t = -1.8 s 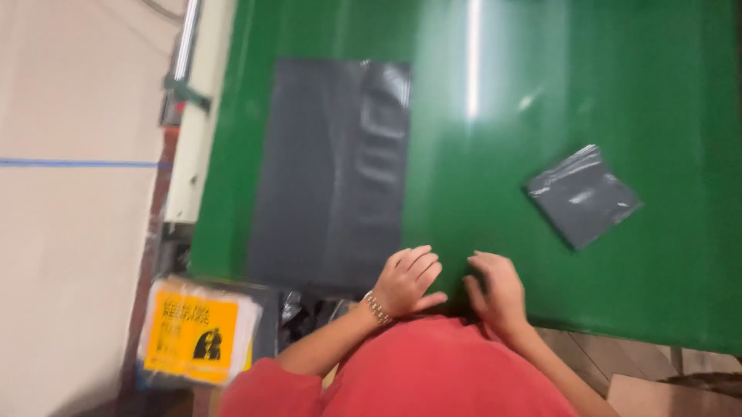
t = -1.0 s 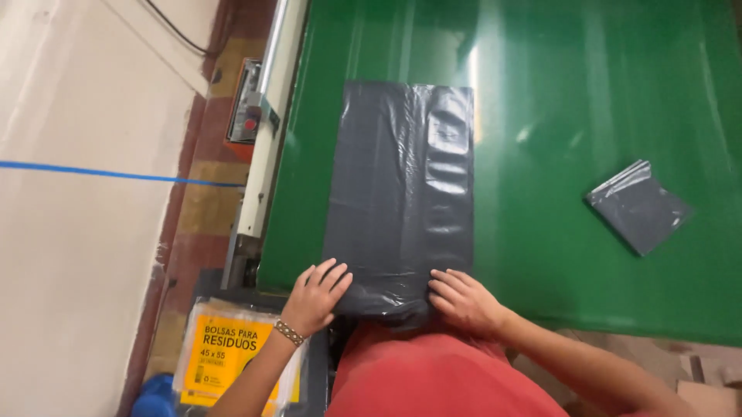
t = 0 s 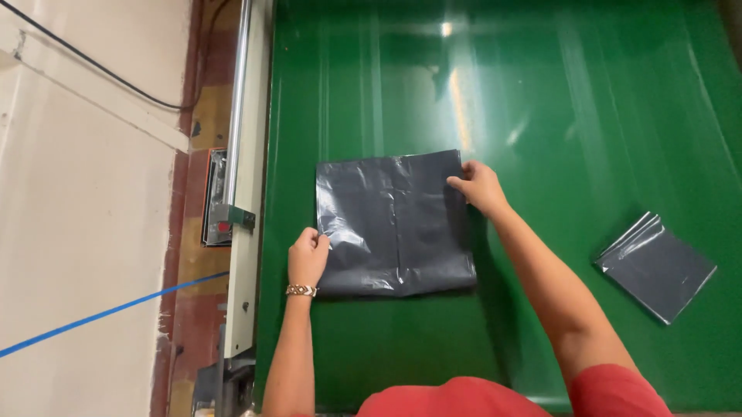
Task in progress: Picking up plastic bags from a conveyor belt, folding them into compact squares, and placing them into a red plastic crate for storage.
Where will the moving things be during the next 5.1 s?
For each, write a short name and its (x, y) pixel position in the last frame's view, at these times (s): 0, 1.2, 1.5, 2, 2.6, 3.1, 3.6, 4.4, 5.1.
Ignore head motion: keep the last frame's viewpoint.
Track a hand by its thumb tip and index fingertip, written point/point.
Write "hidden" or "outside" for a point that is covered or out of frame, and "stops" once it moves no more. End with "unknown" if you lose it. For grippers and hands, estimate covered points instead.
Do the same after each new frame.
black plastic bag: (394, 225) (391, 259) (399, 261) (389, 267) (419, 289) (424, 281) (575, 296) (642, 261) (737, 372)
left hand: (323, 237)/(322, 241) (314, 233)/(322, 230) (390, 253)/(363, 224) (354, 308)/(347, 282) (376, 269)/(390, 290) (402, 279)/(388, 279) (566, 300)/(549, 288) (640, 244)/(616, 239) outside
right hand: (447, 181)/(459, 173) (455, 281)/(444, 278) (407, 296)/(412, 258) (434, 274)/(442, 236) (433, 334)/(425, 326) (444, 292)/(440, 291) (600, 327)/(639, 302) (682, 297)/(731, 278) outside

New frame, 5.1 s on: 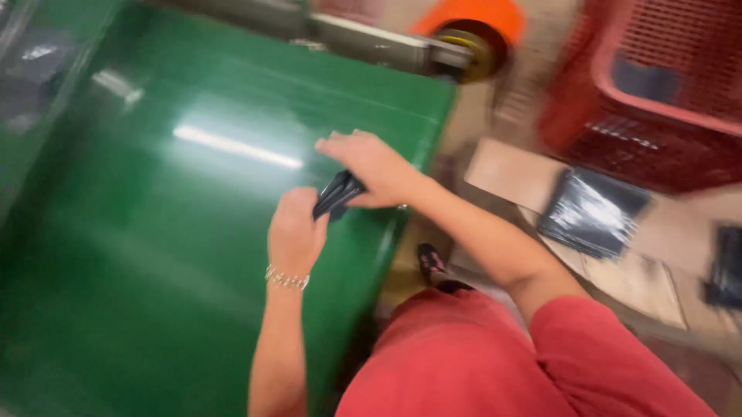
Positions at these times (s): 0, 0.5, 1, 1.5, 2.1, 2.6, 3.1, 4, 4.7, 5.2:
black plastic bag: (337, 195) (553, 278) (648, 207) (670, 197) (658, 198) hidden hidden hidden (562, 224) (562, 224)
left hand: (326, 207)/(314, 198) (501, 244)/(490, 235) (573, 202)/(562, 201) (610, 205)/(602, 176) (630, 221)/(620, 177) (430, 348)/(406, 333) outside/(324, 411) (328, 394)/(318, 384) (350, 342)/(332, 331) (376, 298)/(357, 279)
right hand: (337, 206)/(322, 148) (562, 255)/(568, 244) (646, 201)/(650, 194) (650, 197)/(650, 198) (653, 208)/(645, 220) (449, 298)/(461, 298) (337, 383)/(333, 372) (314, 304)/(302, 287) (366, 213)/(361, 195) (370, 168)/(372, 140)

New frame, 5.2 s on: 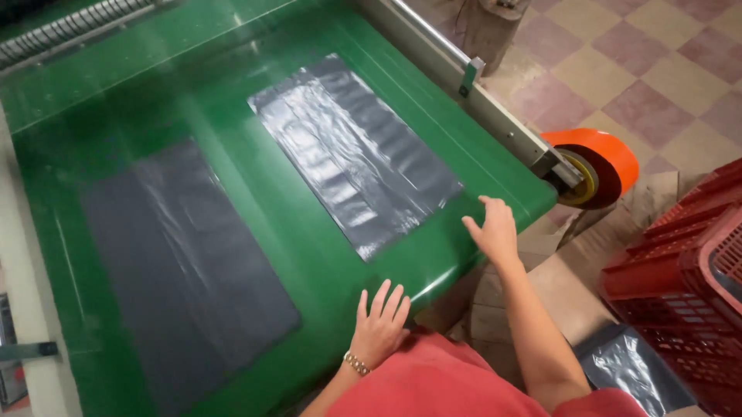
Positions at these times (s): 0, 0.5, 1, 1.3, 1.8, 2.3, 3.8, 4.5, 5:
black plastic bag: (354, 156) (385, 191) (383, 212) (367, 197) (366, 194) (358, 187) (369, 208) (394, 210) (399, 208)
left hand: (407, 328)/(407, 299) (419, 314)/(413, 292) (384, 295)/(379, 296) (297, 171)/(295, 175) (301, 166)/(292, 175) (374, 186)/(364, 176) (356, 257)/(336, 228) (359, 205)/(363, 219) (372, 214)/(353, 210)
right hand: (466, 217)/(481, 197) (474, 229)/(494, 218) (481, 220)/(472, 223) (412, 112)/(398, 145) (384, 141)/(394, 142) (371, 144)/(376, 127) (394, 192)/(399, 159) (415, 234)/(406, 234) (435, 222)/(435, 219)

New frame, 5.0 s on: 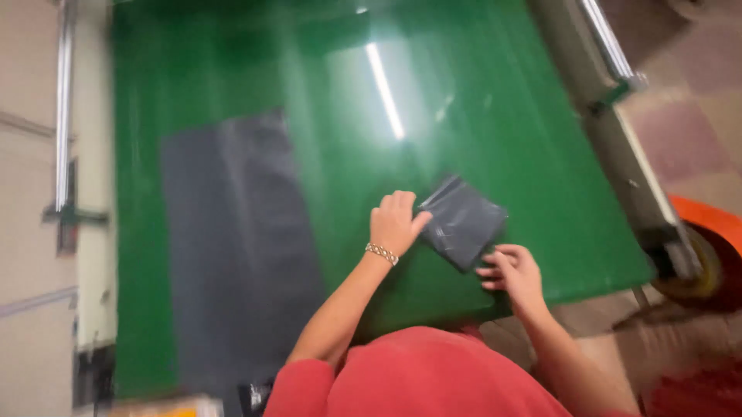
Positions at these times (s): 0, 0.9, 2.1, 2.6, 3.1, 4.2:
black plastic bag: (241, 249) (264, 233) (283, 182) (266, 195) (263, 206) (281, 232)
left hand: (431, 217)/(413, 203) (200, 368)/(197, 350) (184, 140)/(165, 130) (148, 162)/(187, 170) (186, 201)/(164, 186) (241, 279)/(236, 278)
right hand: (494, 254)/(496, 248) (291, 362)/(285, 339) (280, 127)/(290, 102) (259, 161)/(249, 152) (260, 222)/(258, 205) (242, 290)/(230, 282)

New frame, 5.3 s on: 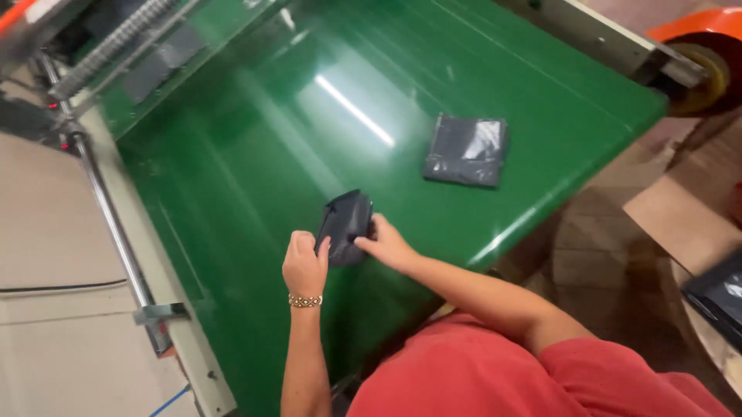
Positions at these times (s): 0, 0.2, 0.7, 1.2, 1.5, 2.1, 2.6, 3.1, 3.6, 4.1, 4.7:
stack of folded black bags: (719, 303) (719, 303) (719, 303) (719, 303) (719, 303) (719, 303) (719, 303) outside outside outside outside
black plastic bag: (347, 228) (411, 190) (467, 141) (462, 144) (514, 147) outside outside hidden hidden hidden hidden
left hand: (329, 236)/(314, 243) (386, 194)/(370, 198) (443, 133)/(427, 142) (437, 138)/(424, 135) (487, 153)/(491, 136) (695, 289)/(681, 269) (723, 298)/(711, 287) outside outside outside outside
right hand: (354, 238)/(362, 225) (421, 192)/(434, 164) (484, 141)/(506, 106) (482, 141)/(506, 103) (517, 155)/(553, 97) outside outside outside outside outside outside

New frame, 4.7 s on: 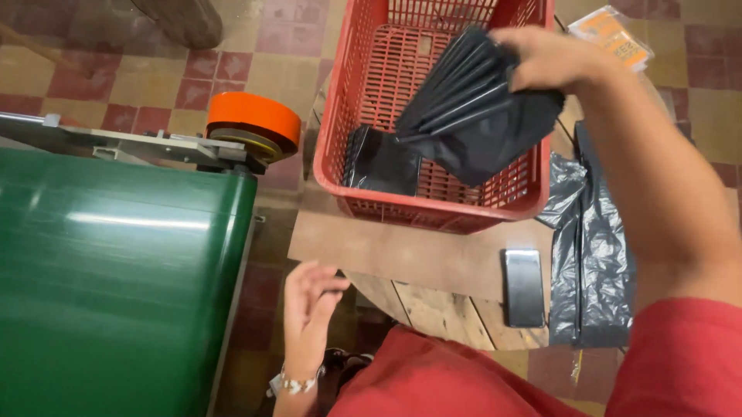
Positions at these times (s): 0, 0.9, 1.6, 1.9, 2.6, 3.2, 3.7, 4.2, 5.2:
stack of folded black bags: (481, 110) (450, 176) (431, 173) (431, 173) hidden hidden hidden hidden hidden
black plastic bag: hidden hidden outside outside (75, 337) (69, 354) (99, 308) (106, 301) (86, 332)
left hand: (331, 294)/(317, 265) (307, 313)/(300, 299) (274, 356)/(258, 346) (227, 405)/(210, 389) (174, 398)/(163, 390) (149, 416)/(152, 412) outside (1, 363)/outside outside/(53, 377)
right hand: (507, 93)/(477, 65) (450, 155)/(441, 148) (444, 157)/(434, 139) unknown

